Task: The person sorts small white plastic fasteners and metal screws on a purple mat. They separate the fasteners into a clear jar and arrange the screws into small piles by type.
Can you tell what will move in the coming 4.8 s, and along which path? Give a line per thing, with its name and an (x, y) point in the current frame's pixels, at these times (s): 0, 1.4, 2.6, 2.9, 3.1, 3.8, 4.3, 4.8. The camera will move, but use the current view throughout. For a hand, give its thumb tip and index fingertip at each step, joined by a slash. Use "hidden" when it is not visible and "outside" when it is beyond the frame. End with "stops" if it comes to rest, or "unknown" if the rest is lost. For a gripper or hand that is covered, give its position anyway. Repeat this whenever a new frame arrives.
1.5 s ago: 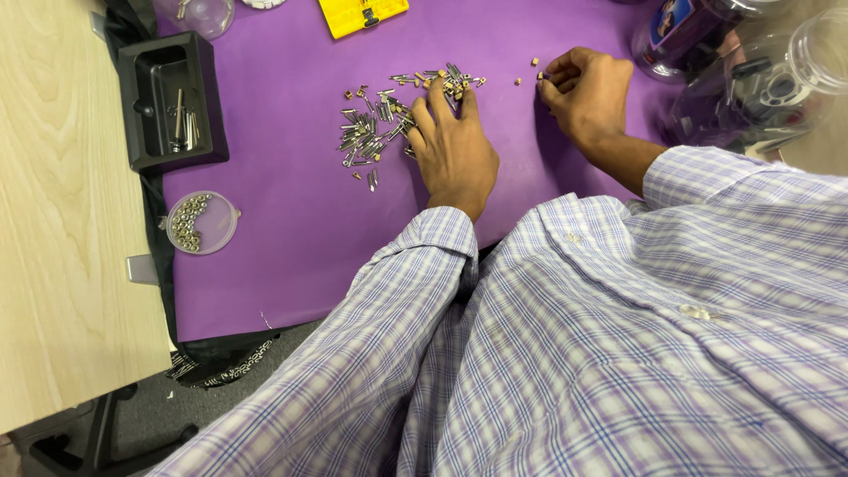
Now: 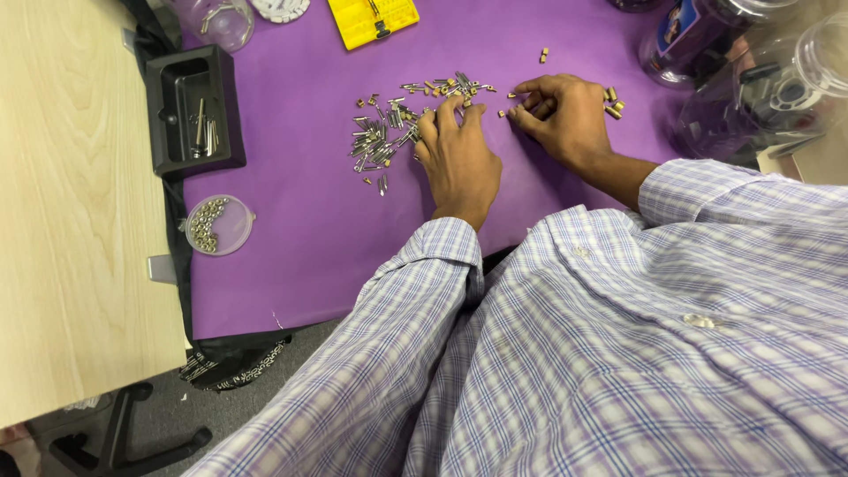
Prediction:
small brass insert: (511, 95) hidden (534, 59) stops
brass spacer: (502, 114) (502, 114) (502, 114) (502, 114) (502, 114) hidden hidden (519, 166)
brass spacer: hidden hidden hidden hidden hidden (459, 141) (459, 141) (512, 137)
left hand: (478, 155)/(480, 110) (472, 162)/(476, 138) (473, 167)/(483, 139) (473, 167)/(482, 140) (473, 167)/(482, 139) (451, 150)/(443, 108) (439, 149)/(436, 131) (508, 146)/(504, 131)
right hand: (513, 114)/(519, 91) (516, 99)/(523, 79) (538, 58)/(546, 56) (541, 60)/(547, 56) (544, 62)/(553, 50) (491, 130)/(491, 110) (487, 135)/(493, 122) (526, 140)/(519, 131)

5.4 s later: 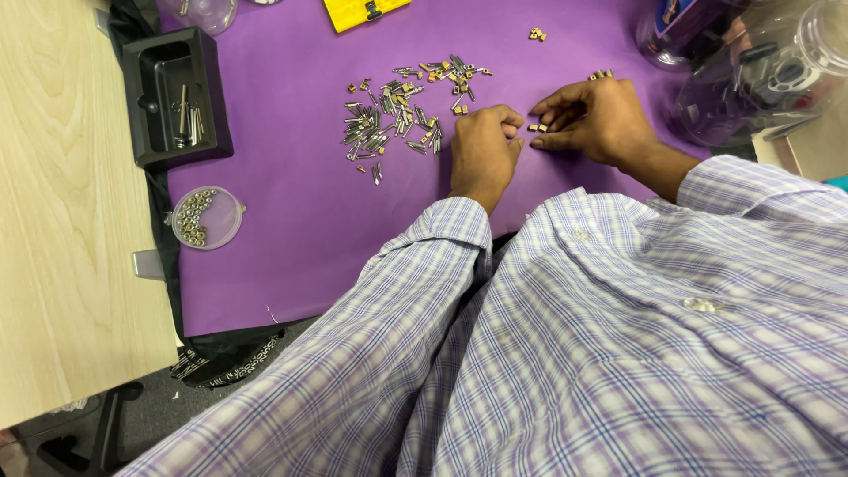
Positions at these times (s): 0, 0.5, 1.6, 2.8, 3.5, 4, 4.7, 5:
brass spacer: (542, 129) hidden hidden hidden hidden hidden hidden (593, 150)
brass spacer: hidden hidden (479, 124) (567, 137) hidden hidden hidden hidden
left hand: (519, 145)/(517, 123) (498, 143)/(489, 121) (479, 133)/(474, 121) (568, 145)/(567, 126) (490, 128)/(493, 101) (436, 98)/(429, 72) (442, 107)/(439, 93) (442, 99)/(441, 90)
right hand: (538, 143)/(539, 115) (563, 135)/(566, 121) (523, 141)/(519, 128) (586, 138)/(598, 125) (545, 147)/(539, 130) (467, 84)/(458, 62) (465, 87)/(462, 66) (508, 83)/(505, 76)

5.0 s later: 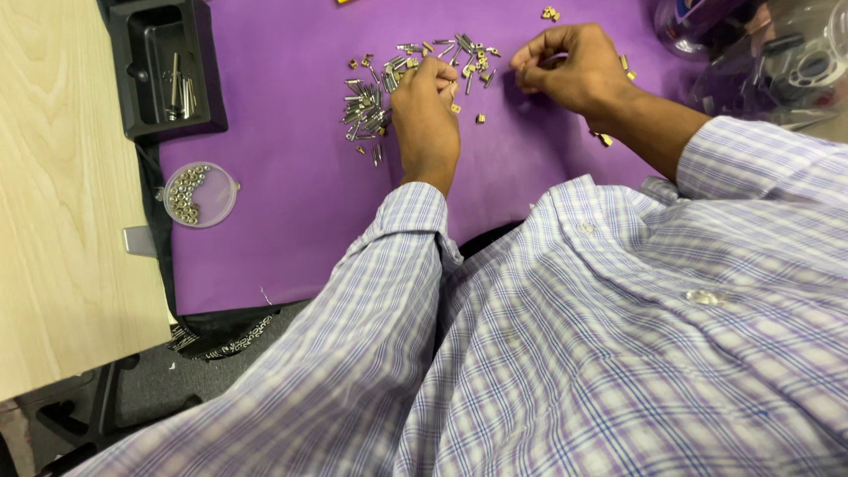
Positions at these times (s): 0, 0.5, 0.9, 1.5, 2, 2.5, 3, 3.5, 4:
short brass insert: (480, 118) (479, 132) (482, 125) (542, 113) stops
short brass insert: (456, 109) (483, 119) (489, 122) (545, 100) (547, 102) stops
short brass insert: hidden hidden hidden hidden (481, 115) (484, 124) (484, 124) (507, 121) (528, 118)
short brass insert: hidden hidden hidden hidden hidden (477, 78) (554, 99) stops
left hand: (452, 88)/(451, 79) (467, 119)/(470, 107) (472, 129)/(471, 113) (506, 121)/(506, 91) (467, 129)/(481, 99) (452, 118)/(451, 91) (454, 102)/(458, 88) (525, 104)/(522, 76) (513, 121)/(518, 83)
right hand: (520, 73)/(518, 66) (490, 137)/(486, 104) (487, 134)/(486, 115) (551, 109)/(556, 84) (520, 99)/(519, 75) (487, 88)/(492, 77) (563, 88)/(551, 74) (591, 78)/(578, 65) (583, 106)/(559, 77)

